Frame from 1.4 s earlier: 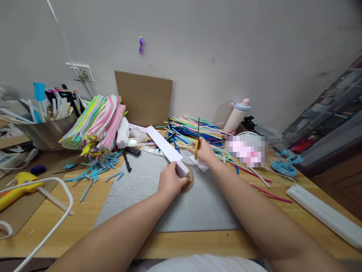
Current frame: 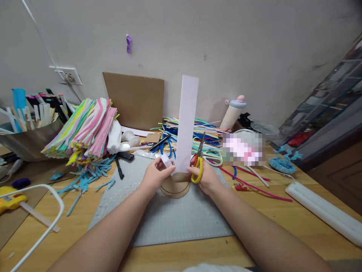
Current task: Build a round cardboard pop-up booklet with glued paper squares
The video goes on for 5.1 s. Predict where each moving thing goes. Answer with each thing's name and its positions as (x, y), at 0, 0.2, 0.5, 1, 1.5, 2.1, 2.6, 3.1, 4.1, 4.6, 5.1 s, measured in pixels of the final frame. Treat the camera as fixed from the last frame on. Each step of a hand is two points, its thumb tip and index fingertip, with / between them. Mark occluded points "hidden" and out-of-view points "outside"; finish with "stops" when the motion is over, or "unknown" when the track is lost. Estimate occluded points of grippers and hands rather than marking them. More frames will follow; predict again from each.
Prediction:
scissors with red and yellow handles: (199, 159) (200, 158) (203, 157) (211, 153) (211, 154) (211, 153) (210, 152) (204, 161) (215, 150) (214, 149) (216, 184)
long white paper strip: (187, 125) (188, 131) (185, 137) (198, 131) (198, 134) (199, 135) (189, 128) (163, 149) (141, 150) (169, 212) (163, 219)
stack of white paper squares: (166, 161) (165, 162) (164, 162) (175, 171) (175, 172) (176, 173) (171, 175) stops
left hand: (177, 166)/(171, 161) (173, 164)/(169, 159) (166, 161)/(172, 158) (181, 181)/(177, 170) (180, 181)/(176, 172) (168, 183)/(172, 174) (186, 155)/(180, 150) (182, 160)/(183, 153) (170, 164)/(172, 142) (169, 183)/(175, 183) (185, 204)/(175, 213)
right hand: (187, 168)/(192, 163) (189, 167)/(194, 162) (191, 164)/(196, 160) (198, 159)/(205, 156) (198, 158)/(204, 156) (199, 159)/(205, 156) (198, 161)/(201, 156) (199, 178)/(196, 169) (204, 157)/(206, 154) (204, 157)/(209, 155) (211, 181)/(209, 192)

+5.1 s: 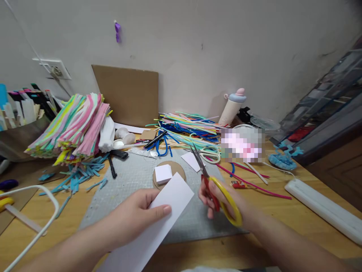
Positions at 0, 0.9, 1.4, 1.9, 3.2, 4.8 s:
scissors with red and yellow handles: (210, 185) (208, 223) (208, 227) hidden (216, 225) (222, 178)
long white paper strip: (152, 225) (151, 232) (151, 237) (151, 240) (151, 244) (270, 183)
left hand: (176, 208)/(166, 217) (175, 204)/(163, 225) (175, 208)/(162, 228) (175, 209)/(162, 230) (191, 210)/(176, 226) (172, 146)/(174, 153)
right hand: (204, 182)/(203, 193) (205, 230)/(213, 244) (203, 236)/(211, 252) unknown

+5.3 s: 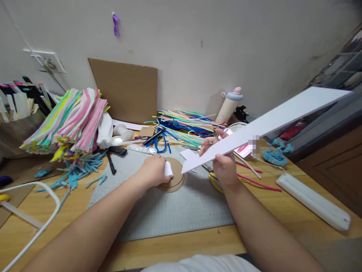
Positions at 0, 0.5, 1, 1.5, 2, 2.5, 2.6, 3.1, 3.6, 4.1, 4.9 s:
scissors with red and yellow handles: (215, 178) (215, 178) (215, 178) (215, 178) (215, 178) (215, 178) (215, 178) (215, 178) (213, 176) (212, 178) (186, 188)
long white paper strip: (257, 128) (194, 123) (202, 121) (191, 112) (191, 110) (192, 109) (191, 110) (190, 112) (190, 114) (186, 115) (187, 115)
left hand: (171, 177)/(167, 168) (169, 166)/(168, 160) (171, 177)/(172, 161) (174, 180)/(172, 161) (175, 180)/(173, 161) (176, 179)/(173, 160) (176, 179)/(174, 160) (177, 179)/(174, 162) (175, 178)/(172, 162) (176, 175)/(170, 163) (175, 174)/(170, 164)
right hand: (215, 154)/(215, 135) (178, 163)/(175, 145) (175, 170)/(172, 151) (173, 171)/(169, 156) (174, 173)/(169, 155) (174, 171)/(170, 156) (174, 171)/(169, 155) (177, 171)/(170, 153) (220, 183)/(215, 177) (205, 181)/(209, 174) (180, 190)/(191, 187)

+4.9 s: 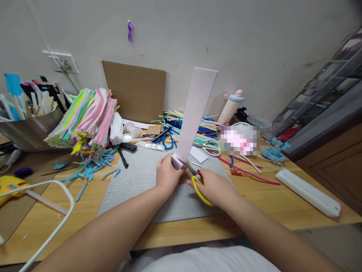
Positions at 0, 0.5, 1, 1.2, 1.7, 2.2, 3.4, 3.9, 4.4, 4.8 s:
scissors with red and yellow handles: (196, 178) (196, 177) (194, 174) (193, 174) (194, 173) (192, 172) (204, 166) (200, 173) (201, 159) (205, 155)
long white paper strip: (195, 113) (194, 112) (195, 113) (194, 112) (188, 112) (190, 112) (190, 139) stops
left hand: (184, 167)/(179, 158) (184, 168)/(179, 159) (184, 167)/(179, 159) (183, 168)/(178, 159) (183, 167)/(179, 160) (184, 168)/(179, 161) (183, 166)/(178, 158) (175, 151)/(181, 152) (183, 167)/(175, 153) (183, 167)/(178, 155)
right hand: (189, 180)/(198, 179) (190, 178)/(201, 182) (188, 177)/(200, 176) (186, 175)/(198, 176) (187, 173)/(199, 176) (186, 171)/(196, 173) (198, 169)/(208, 174) (201, 178)/(206, 180) (196, 167)/(199, 175) (196, 159)/(199, 168)

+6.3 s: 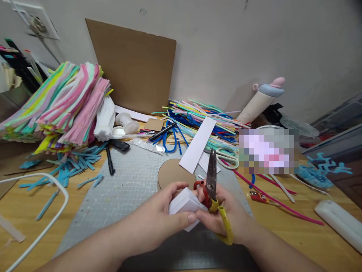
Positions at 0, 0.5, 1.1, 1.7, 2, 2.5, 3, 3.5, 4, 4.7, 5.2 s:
scissors with red and yellow handles: (214, 198) (222, 189) (221, 221) (224, 228) (223, 226) (224, 227) (225, 208) (230, 211) stops
stack of white paper squares: (187, 207) (185, 210) (188, 216) (191, 226) (189, 220) (187, 218) (186, 216) (186, 215) (186, 216) (183, 212) (192, 196)
left hand: (200, 215)/(197, 190) (190, 216)/(192, 215) (196, 230)/(194, 229) (200, 234)/(202, 233) (198, 224)/(194, 227) (198, 220)/(189, 227) (194, 221)/(190, 226) (186, 226)/(191, 216) (187, 225)/(193, 216) (188, 199)/(201, 218) (171, 173)/(189, 197)
right hand: (194, 216)/(202, 204) (207, 199)/(211, 190) (222, 266)/(220, 226) outside/(230, 241) outside/(229, 244) (211, 251)/(227, 241) (208, 213)/(229, 222) (200, 219)/(210, 222) (209, 181)/(211, 196) (186, 193)/(193, 204) (193, 182)/(198, 200)

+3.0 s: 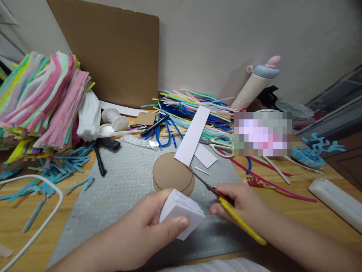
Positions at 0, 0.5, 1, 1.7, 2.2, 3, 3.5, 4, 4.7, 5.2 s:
scissors with red and yellow handles: (222, 199) (227, 206) (227, 206) (227, 206) (227, 206) (227, 206) (227, 206) (227, 206) (217, 203) (236, 204)
long white paper strip: (192, 135) (192, 135) (192, 135) (192, 135) (192, 135) (192, 135) (195, 136) (189, 94) (187, 108) (187, 108)
stack of white paper squares: (182, 214) (182, 211) (182, 212) (179, 209) (187, 191) (175, 184) (173, 184) (174, 183) (162, 171) (161, 171)
left hand: (189, 219)/(187, 223) (182, 222)/(188, 212) (183, 222)/(189, 212) (183, 195)/(198, 212) (162, 170)/(184, 192) (181, 196)/(175, 173) (182, 196)/(177, 174) (181, 196)/(177, 172) (174, 174)/(165, 161) (172, 173)/(165, 162)
right hand: (205, 206)/(226, 212) (195, 216)/(206, 217) (204, 174)/(207, 189) (181, 189)/(189, 199) (188, 176)/(194, 195) (203, 158)/(196, 150) (198, 151)/(180, 149) (192, 106)/(174, 96) (218, 202)/(204, 185) (186, 230)/(174, 204)

